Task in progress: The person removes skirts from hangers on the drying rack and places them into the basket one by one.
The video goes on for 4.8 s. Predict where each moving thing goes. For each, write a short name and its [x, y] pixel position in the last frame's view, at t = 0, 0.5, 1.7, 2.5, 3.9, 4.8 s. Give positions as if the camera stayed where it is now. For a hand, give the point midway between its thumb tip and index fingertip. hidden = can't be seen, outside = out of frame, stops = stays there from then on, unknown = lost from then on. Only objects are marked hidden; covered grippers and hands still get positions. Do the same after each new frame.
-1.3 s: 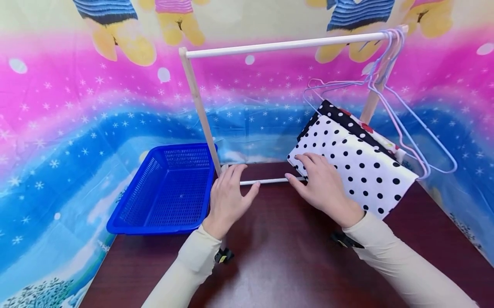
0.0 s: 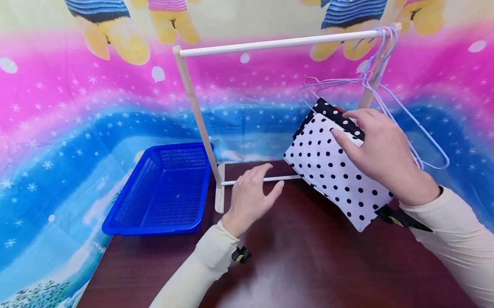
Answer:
white skirt with black polka dots: [340, 169] [340, 169] [338, 169] [324, 170] [296, 167] [279, 164]
light blue wire hanger: [364, 98] [364, 98] [357, 99] [341, 99] [310, 102] [289, 103]
left hand: [280, 174] [289, 175] [300, 179] [296, 178] [277, 175] [265, 173]
right hand: [343, 121] [389, 105] [380, 119] [363, 123] [336, 126] [315, 127]

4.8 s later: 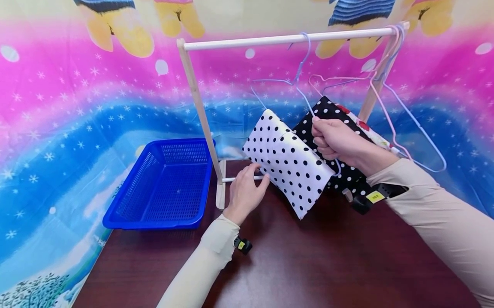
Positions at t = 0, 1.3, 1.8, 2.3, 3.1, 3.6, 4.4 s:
white skirt with black polka dots: [288, 161] [274, 160] [274, 160] [269, 163] [268, 164] [267, 164] [270, 168]
light blue wire hanger: [295, 100] [279, 100] [279, 100] [279, 101] [282, 101] stops
left hand: [267, 170] [254, 173] [260, 174] [255, 176] [245, 167] [240, 160] [247, 163]
right hand: [321, 125] [304, 127] [304, 128] [304, 128] [308, 125] [309, 125] [317, 124]

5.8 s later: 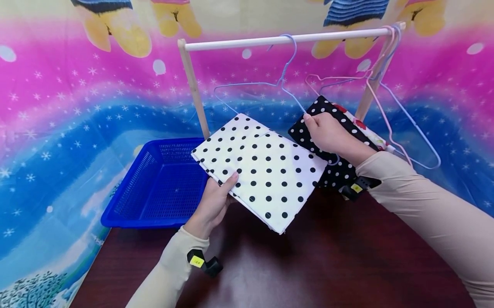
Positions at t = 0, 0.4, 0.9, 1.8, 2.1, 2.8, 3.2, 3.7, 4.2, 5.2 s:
white skirt with black polka dots: [259, 169] [258, 172] [258, 175] [255, 176] [254, 177] [251, 178] [249, 179] [247, 180] [247, 183] [246, 186]
left hand: [238, 169] [238, 174] [237, 180] [233, 186] [232, 188] [227, 187] [223, 187] [222, 191] [224, 198] [225, 205]
right hand: [314, 124] [315, 123] [318, 123] [320, 122] stops

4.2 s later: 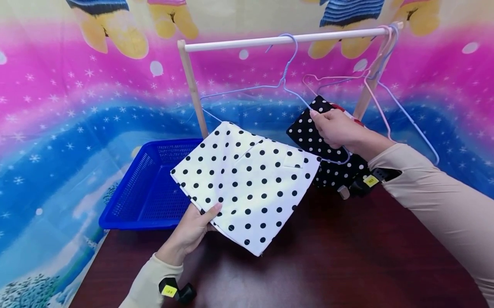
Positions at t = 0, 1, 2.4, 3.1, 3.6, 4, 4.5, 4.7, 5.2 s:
white skirt with black polka dots: [246, 183] [245, 186] [240, 188] [240, 189] [239, 190] [238, 188] [236, 186] stops
left hand: [223, 198] [224, 205] [213, 208] [213, 211] [211, 215] [208, 214] [203, 214] [201, 213] [197, 211]

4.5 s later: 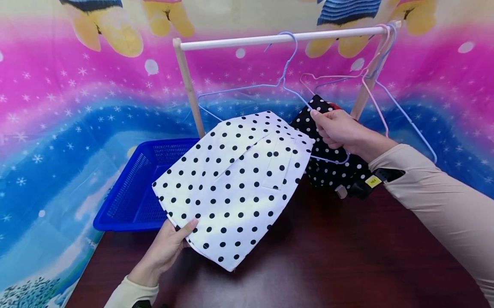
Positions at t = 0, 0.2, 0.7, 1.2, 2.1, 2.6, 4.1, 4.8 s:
white skirt with black polka dots: [233, 187] [232, 186] [231, 187] [231, 186] [230, 184] [229, 183] [222, 216] [222, 215]
light blue wire hanger: [279, 101] [279, 101] [278, 101] [278, 101] [278, 101] [280, 101] [294, 100] [285, 101]
left hand: [200, 215] [198, 215] [194, 213] [193, 212] [188, 210] [185, 208] [197, 216] [195, 209]

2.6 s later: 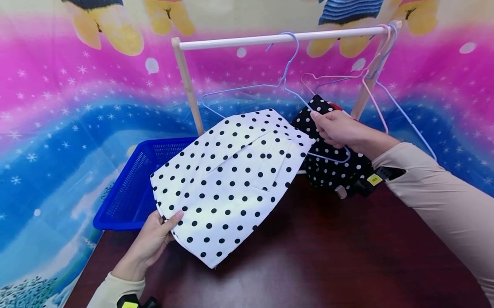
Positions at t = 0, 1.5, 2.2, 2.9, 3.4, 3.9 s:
white skirt with black polka dots: [228, 182] [221, 216] [222, 215] [221, 210] [215, 207] [206, 201]
light blue wire hanger: [280, 100] [295, 100] [285, 100] [276, 101] [272, 101] [267, 101]
left hand: [184, 208] [196, 216] [195, 208] [196, 193] [190, 184] [181, 173]
right hand: [321, 121] [329, 120] [320, 122] [310, 123] [306, 124] [302, 125]

